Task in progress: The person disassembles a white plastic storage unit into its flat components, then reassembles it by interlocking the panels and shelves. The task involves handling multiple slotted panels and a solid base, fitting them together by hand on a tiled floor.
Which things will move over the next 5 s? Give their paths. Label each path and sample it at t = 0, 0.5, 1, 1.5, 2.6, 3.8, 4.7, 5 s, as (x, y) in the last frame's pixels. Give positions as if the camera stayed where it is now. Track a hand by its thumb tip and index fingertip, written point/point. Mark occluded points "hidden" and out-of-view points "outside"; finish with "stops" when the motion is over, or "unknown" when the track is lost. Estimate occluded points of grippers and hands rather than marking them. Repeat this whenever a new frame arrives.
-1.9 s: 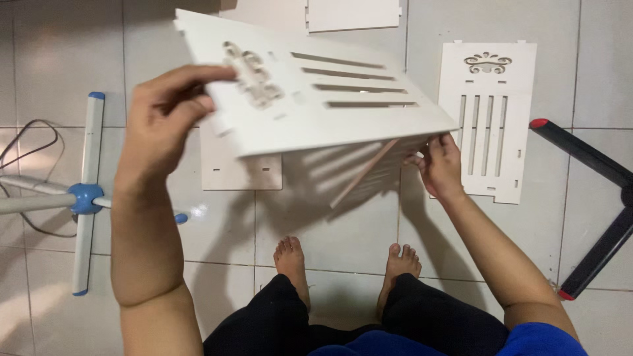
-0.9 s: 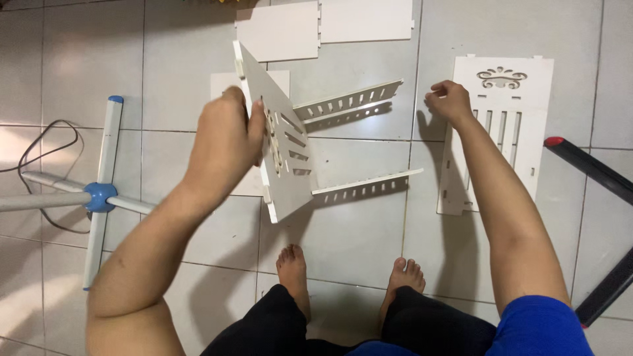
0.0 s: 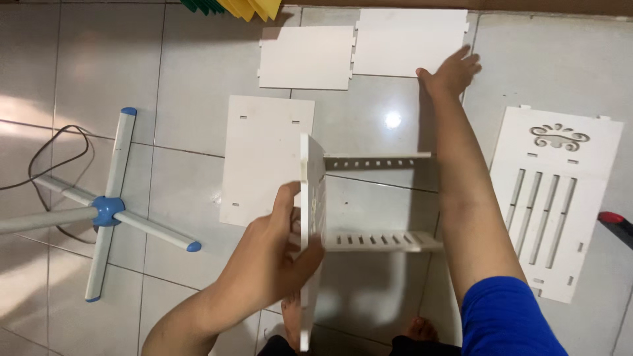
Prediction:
white slotted side panel with two attached rails: (315, 213) (309, 208) (302, 217) (289, 237) (295, 270) (296, 270) (310, 192) (309, 196)
white solid base panel with tabs: (409, 43) (408, 40) (407, 52) (532, 143) (387, 197) (387, 197) (375, 202) (377, 205)
left hand: (317, 243)/(309, 190) (309, 238)/(305, 188) (301, 238)/(295, 189) (263, 228)/(259, 183) (264, 242)/(265, 202) (262, 245)/(265, 203) (320, 209)/(324, 194) (323, 209)/(326, 191)
right hand: (417, 70)/(474, 48) (411, 75)/(466, 51) (421, 86)/(447, 73) (567, 223)/(601, 197) (426, 226)/(435, 204) (427, 225)/(432, 201) (415, 224)/(421, 202) (417, 226)/(422, 202)

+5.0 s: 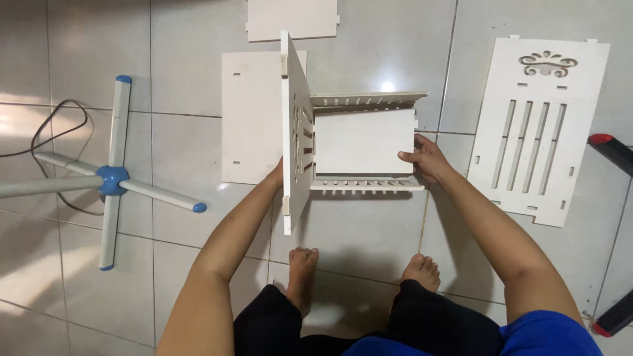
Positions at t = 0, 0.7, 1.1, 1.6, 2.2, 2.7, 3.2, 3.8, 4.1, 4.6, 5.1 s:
white slotted side panel with two attached rails: (299, 133) (304, 130) (307, 131) (303, 128) (292, 130) (305, 129) (308, 126) (308, 126) (309, 123) (313, 120) (331, 154)
white solid base panel with tabs: (364, 141) (369, 139) (370, 144) (369, 136) (366, 136) (364, 141) (369, 139) (369, 139) (369, 139) (369, 139) (393, 151)
white slotted side panel with ornament: (536, 129) (536, 129) (536, 129) (536, 129) (536, 129) (536, 129) (536, 129) outside outside outside (593, 133)
left hand: (313, 147)/(315, 132) (310, 141)/(319, 141) (314, 156)/(317, 152) (310, 155)/(319, 152) (306, 145)/(311, 139) (318, 155)/(320, 151) (272, 133)/(272, 119) (257, 68)/(268, 62) (277, 14)/(321, 25) (319, 39)/(325, 73) (350, 66)/(341, 95)
right hand: (402, 153)/(406, 134) (403, 151)/(407, 134) (404, 151)/(407, 136) (405, 146)/(408, 129) (399, 148)/(405, 130) (399, 151)/(413, 141) (464, 155)/(509, 131) outside (583, 188)/(595, 177) (531, 195)/(546, 187) (499, 179)/(504, 179)

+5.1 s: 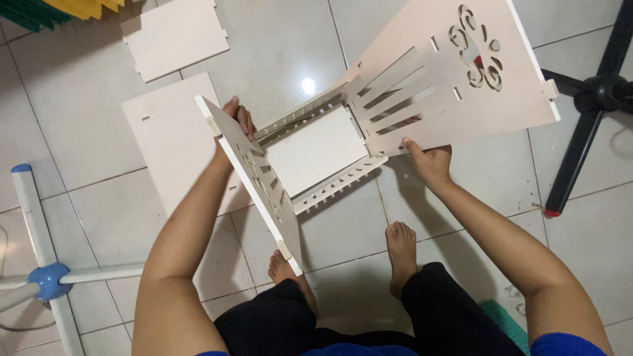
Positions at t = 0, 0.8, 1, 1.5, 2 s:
white slotted side panel with two attached rails: (257, 178) (260, 188) (266, 189) (274, 216) (331, 208)
white solid base panel with tabs: (315, 151) (316, 151) (318, 151) (328, 123) (344, 87)
white slotted side panel with ornament: (435, 84) (418, 87) (411, 87) (459, 59) (476, 85)
left hand: (234, 95)/(238, 123) (260, 100)/(240, 114) (246, 131)/(243, 140) (239, 184)/(256, 171) (291, 208)/(288, 167)
right hand: (406, 141)/(411, 139) (396, 152)/(398, 147) (397, 151)/(398, 143) (445, 90)/(446, 88) (486, 69)/(506, 40)

